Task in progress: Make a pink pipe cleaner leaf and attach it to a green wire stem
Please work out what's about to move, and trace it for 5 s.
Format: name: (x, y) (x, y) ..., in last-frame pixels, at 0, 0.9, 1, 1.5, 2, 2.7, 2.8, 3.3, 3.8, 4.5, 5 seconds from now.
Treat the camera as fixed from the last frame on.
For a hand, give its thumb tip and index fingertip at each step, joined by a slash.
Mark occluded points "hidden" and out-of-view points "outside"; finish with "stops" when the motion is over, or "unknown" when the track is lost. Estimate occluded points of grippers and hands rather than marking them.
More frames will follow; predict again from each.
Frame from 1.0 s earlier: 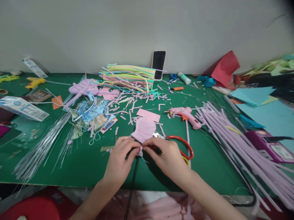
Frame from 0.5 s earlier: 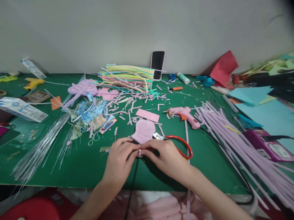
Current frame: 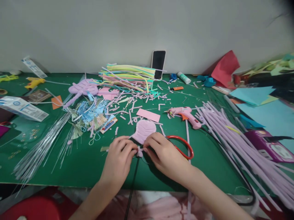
pink pipe cleaner leaf: (144, 131) (142, 132) (142, 132) (141, 132) (141, 131) (139, 130) (139, 130) (139, 130) (138, 131) (138, 129) (146, 117)
left hand: (134, 149)/(138, 151) (129, 152)/(132, 155) (130, 154)/(133, 155) (130, 154)/(132, 155) (129, 155)/(131, 156) (130, 154)/(130, 156) (130, 154)/(130, 156) (129, 155)/(131, 156) (127, 156)/(131, 157) (126, 155)/(131, 158) (128, 155)/(136, 153)
right hand: (147, 148)/(143, 150) (147, 153)/(146, 157) (146, 153)/(145, 158) (145, 157)/(142, 157) (145, 158)/(141, 157) (139, 154)/(138, 153) (139, 154)/(138, 153) (138, 158)/(137, 157) (139, 159)/(137, 156) (153, 150)/(156, 139) (139, 156)/(137, 150)

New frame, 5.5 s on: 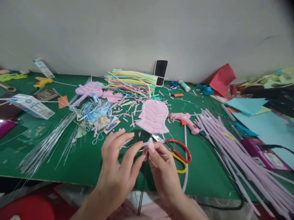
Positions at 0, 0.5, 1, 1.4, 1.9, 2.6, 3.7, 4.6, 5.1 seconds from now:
pink pipe cleaner leaf: (153, 117) (155, 114) (152, 115) (152, 117) (154, 122) (148, 124) (153, 125) (156, 124) (144, 117)
green wire stems with pink tuft: (145, 170) (148, 168) (146, 172) (145, 172) (139, 180) (144, 173) (139, 177) (136, 174) (134, 173)
left hand: (136, 153)/(141, 146) (142, 154)/(147, 147) (141, 152)/(146, 153) (141, 154)/(144, 156) (142, 154)/(143, 159) (142, 157)/(143, 159) (139, 157)/(142, 157) (145, 155)/(145, 163) (140, 149)/(140, 154)
right hand: (149, 148)/(148, 150) (152, 148)/(151, 150) (150, 153)/(148, 149) (151, 147)/(149, 144) (148, 146)/(148, 147) (144, 150)/(146, 152) (145, 152)/(148, 154) (148, 146)/(146, 150) (149, 147)/(146, 142)

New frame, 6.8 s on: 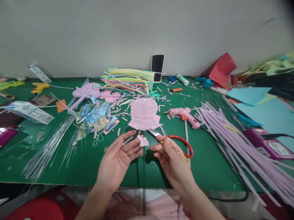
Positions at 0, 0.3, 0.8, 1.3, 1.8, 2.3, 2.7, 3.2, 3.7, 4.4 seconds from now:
pink pipe cleaner leaf: (144, 114) (145, 113) (147, 110) (161, 109) (165, 107) (159, 109) (161, 111) (164, 111) (163, 111) (161, 112)
green wire stems with pink tuft: (144, 168) (145, 168) (140, 163) (155, 166) (157, 166) (154, 168) (145, 167) stops
left hand: (123, 137)/(134, 132) (133, 146)/(136, 138) (133, 143)/(135, 140) (156, 169)/(156, 151) (153, 150)/(156, 153) (152, 147)/(152, 143) (146, 147)/(149, 147) (149, 149)/(153, 148) (145, 145)/(144, 145) (145, 144)/(152, 144)
right hand: (165, 138)/(157, 138) (166, 137)/(159, 138) (163, 137)/(157, 134) (174, 131)/(160, 127) (174, 124)/(165, 125) (169, 125)/(158, 129) (170, 144)/(177, 138) (155, 138)/(156, 145) unknown

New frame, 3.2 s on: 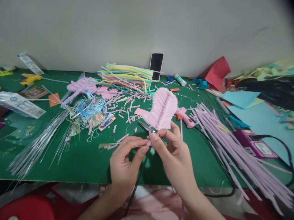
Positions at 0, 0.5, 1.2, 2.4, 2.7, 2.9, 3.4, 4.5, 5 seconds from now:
pink pipe cleaner leaf: (162, 109) (161, 109) (158, 110) (160, 106) (159, 116) (157, 120) (145, 140) (141, 138) (150, 147)
green wire stems with pink tuft: (142, 165) (139, 165) (141, 164) (138, 164) (143, 118) (130, 109) (166, 69) (182, 70) (131, 97)
left hand: (145, 146)/(149, 145) (141, 142)/(140, 142) (141, 141)/(148, 141) (144, 132)/(147, 135) (146, 125)/(144, 126) (144, 126)/(143, 128) (143, 131)/(140, 129) (143, 128)/(143, 128) (140, 117)/(137, 119)

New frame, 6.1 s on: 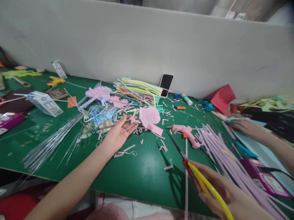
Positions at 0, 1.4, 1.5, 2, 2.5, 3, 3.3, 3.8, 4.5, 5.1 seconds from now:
pink pipe cleaner leaf: (150, 116) (156, 112) (156, 112) (156, 115) (152, 113) (153, 115) (156, 116) (155, 116) (165, 118) (163, 108)
green wire stems with pink tuft: (123, 123) (127, 122) (127, 123) (126, 126) (121, 127) (121, 125) (120, 126) (123, 126) (124, 126) (136, 133)
scissors with red and yellow handles: (193, 172) (151, 138) (151, 138) (151, 140) (162, 147) (162, 166) (163, 171) stops
left hand: (127, 116)/(130, 117) (132, 117)/(139, 113) (132, 117)/(139, 113) (133, 118)/(139, 115) (133, 118)/(137, 114) (136, 120)/(136, 118) (138, 121)/(138, 119) (139, 122)/(138, 120) (141, 124)/(142, 120) (136, 117)/(143, 121)
right hand: (195, 187)/(184, 162) (149, 145)/(154, 135) (149, 144)/(154, 135) (150, 142)/(153, 140) (157, 149)/(164, 145) (164, 162)/(164, 155) (146, 124)/(150, 126) (147, 133)/(147, 137) (156, 131)/(155, 137) (170, 120)/(169, 128)

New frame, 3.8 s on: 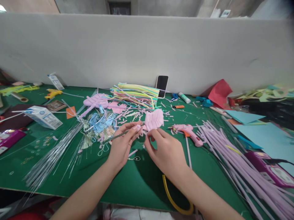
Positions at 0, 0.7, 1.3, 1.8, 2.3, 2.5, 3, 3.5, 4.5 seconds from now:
pink pipe cleaner leaf: (154, 119) (165, 120) (162, 110) (131, 125) (128, 124) (128, 124) (131, 126) stops
green wire stems with pink tuft: (123, 133) (124, 133) (137, 139) (152, 168) stops
scissors with red and yellow handles: (167, 179) (167, 179) (167, 179) (169, 172) (169, 165) (183, 151) (172, 147) (171, 141) (169, 136)
left hand: (139, 127)/(138, 125) (141, 129)/(142, 124) (135, 122)/(143, 125) (135, 127)/(139, 121) (131, 124)/(136, 119) (128, 121)/(135, 118) (132, 123)/(140, 120) (135, 124)/(143, 121) (135, 124)/(141, 121)
right hand: (149, 137)/(149, 140) (157, 135)/(157, 140) (169, 122)/(169, 129) (173, 171)/(168, 154) (176, 173)/(169, 161) (173, 155)/(179, 148) (178, 150)/(174, 140) (173, 144)/(173, 137) (174, 135)/(174, 133)

